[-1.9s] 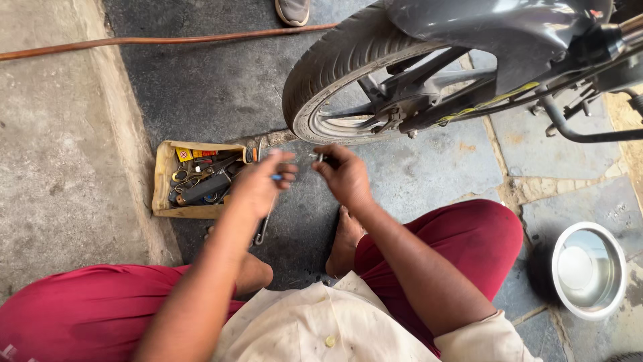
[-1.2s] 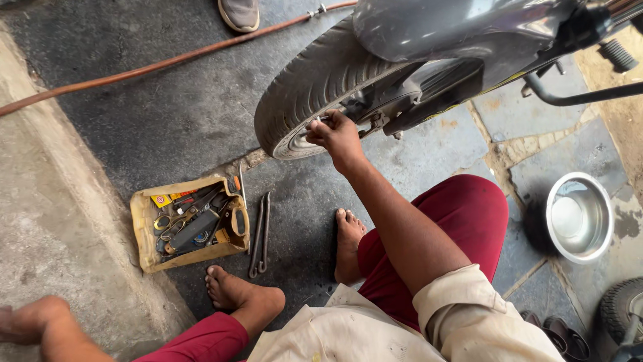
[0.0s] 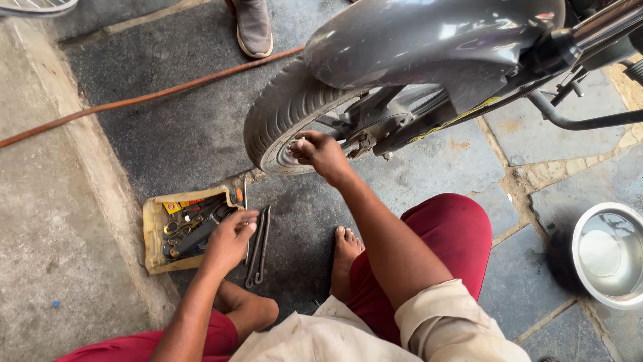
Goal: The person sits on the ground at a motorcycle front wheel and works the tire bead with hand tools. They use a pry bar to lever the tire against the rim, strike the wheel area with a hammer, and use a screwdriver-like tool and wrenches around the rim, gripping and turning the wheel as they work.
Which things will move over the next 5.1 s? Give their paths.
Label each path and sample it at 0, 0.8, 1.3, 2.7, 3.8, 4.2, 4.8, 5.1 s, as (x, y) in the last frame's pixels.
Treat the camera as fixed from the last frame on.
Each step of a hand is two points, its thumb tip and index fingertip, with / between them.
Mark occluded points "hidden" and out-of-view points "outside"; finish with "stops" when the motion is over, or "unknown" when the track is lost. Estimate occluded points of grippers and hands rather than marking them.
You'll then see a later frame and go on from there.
motorcycle front wheel: (321, 119) (321, 119) (321, 119) (310, 110) (313, 116) stops
left hand: (252, 223)/(254, 211) (290, 214)/(293, 203) (301, 168)/(302, 159) (300, 135)/(301, 129) (301, 136)/(303, 129) (302, 141)/(301, 134) (298, 131)/(302, 130) (299, 136)/(301, 134)
right hand: (298, 141)/(295, 134) (308, 149)/(313, 147) (305, 148)/(304, 142) (315, 144)/(313, 139) stops

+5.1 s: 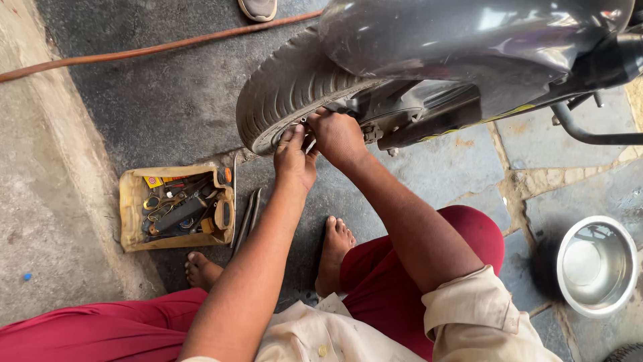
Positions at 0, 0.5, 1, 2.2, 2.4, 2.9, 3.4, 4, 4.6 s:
left hand: (299, 119)/(301, 116) (298, 115)/(302, 113) (301, 118)/(303, 112) (297, 114)/(300, 108) (297, 116)/(302, 110) (296, 113)/(303, 105) (294, 111)/(302, 104) (293, 112)/(300, 103) (305, 122)/(317, 116)
right hand: (316, 132)/(317, 126) (315, 127)/(316, 121) (310, 122)/(318, 120) (313, 125)/(315, 118) (315, 129)/(316, 123) (315, 127)/(317, 121) (309, 123)/(312, 119) (298, 124)/(301, 120) (297, 125)/(302, 125)

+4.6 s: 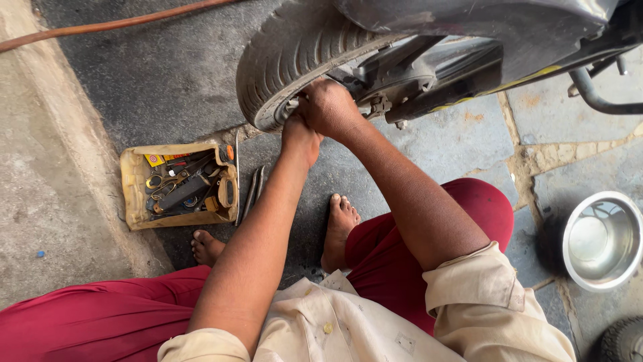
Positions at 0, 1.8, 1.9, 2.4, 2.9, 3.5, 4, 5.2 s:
motorcycle front wheel: (320, 62) (355, 61) (346, 63) (328, 65) (328, 65) (330, 55) (326, 54) (323, 53)
left hand: (308, 95)/(321, 89) (196, 170)/(170, 137) (251, 147)/(204, 90) (278, 118)/(245, 59) (278, 119)/(246, 59) (275, 111)/(242, 48) stops
right hand: (300, 99)/(306, 99) (329, 89)/(321, 70) (317, 103)/(313, 98) (288, 98)/(292, 92) (289, 93)/(291, 87) (294, 98)/(294, 89) (289, 92)/(288, 83) (304, 96)/(298, 86)

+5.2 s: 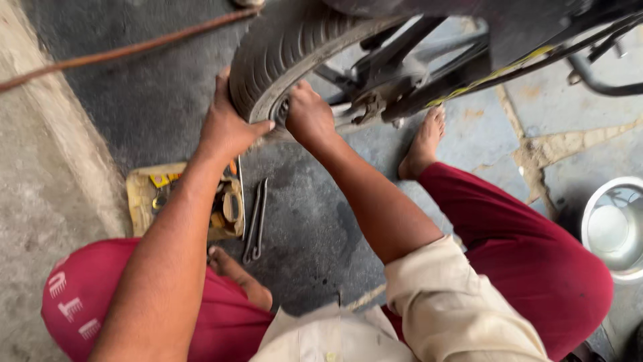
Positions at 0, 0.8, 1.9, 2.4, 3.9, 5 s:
motorcycle front wheel: (316, 62) (319, 67) (317, 64) (317, 65) (335, 64) (348, 73)
left hand: (272, 122)/(234, 63) (271, 123)/(234, 62) (272, 124)/(236, 63) (273, 123)/(236, 62) (312, 83)/outside (339, 75)/outside
right hand: (301, 106)/(294, 97) (286, 127)/(286, 95) (291, 88)/(282, 94) (286, 86)/(282, 91) (391, 30)/outside (377, 127)/(375, 128)

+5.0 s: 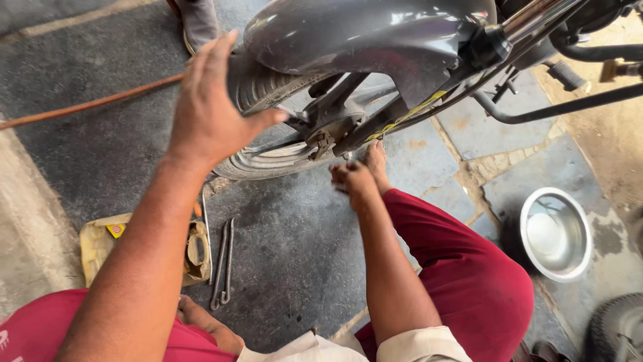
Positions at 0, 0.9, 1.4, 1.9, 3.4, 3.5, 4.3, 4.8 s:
motorcycle front wheel: (296, 116) (287, 113) (289, 116) (281, 111) (280, 112) (281, 113) (286, 124) (287, 118)
thin steel pry bar with flat tip: (208, 233) hidden hidden hidden (188, 218) (189, 216) (204, 273) hidden
left hand: (289, 118)/(232, 33) (257, 146)/(190, 87) (271, 133)/(214, 72) (265, 116)/(217, 72) (213, 241)/(198, 227) (212, 238)/(199, 224) (224, 239)/(225, 243) (17, 291)/(1, 274)
right hand: (333, 161)/(332, 162) (299, 144)/(301, 145) (288, 103)/(285, 65) (285, 102)/(300, 75) (310, 108)/(313, 79) (307, 110)/(309, 82) (282, 81)/(283, 63) (302, 65)/(296, 59)

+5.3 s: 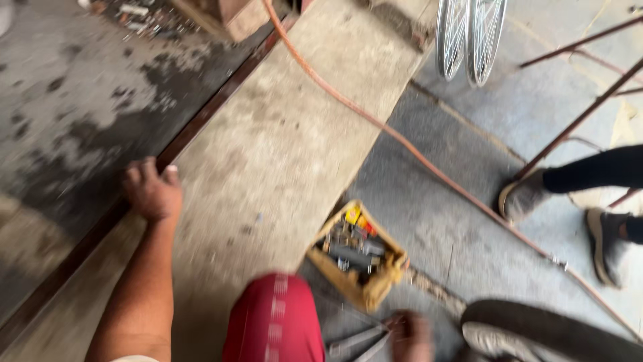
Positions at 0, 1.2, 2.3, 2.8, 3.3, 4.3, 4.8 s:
steel hammer: hidden hidden outside (187, 16) (169, 129) (169, 129) (182, 137)
long screwdriver with orange handle: hidden hidden hidden hidden hidden outside (404, 123)
left hand: (170, 163)/(148, 155) (189, 170)/(150, 161) (186, 171)/(145, 162) (190, 185)/(150, 173) (183, 157)/(141, 147) (183, 162)/(138, 147) (184, 148)/(138, 120)
right hand: (398, 316)/(404, 302) outside outside (199, 41)/(201, 19) outside outside (458, 104)/(442, 109)

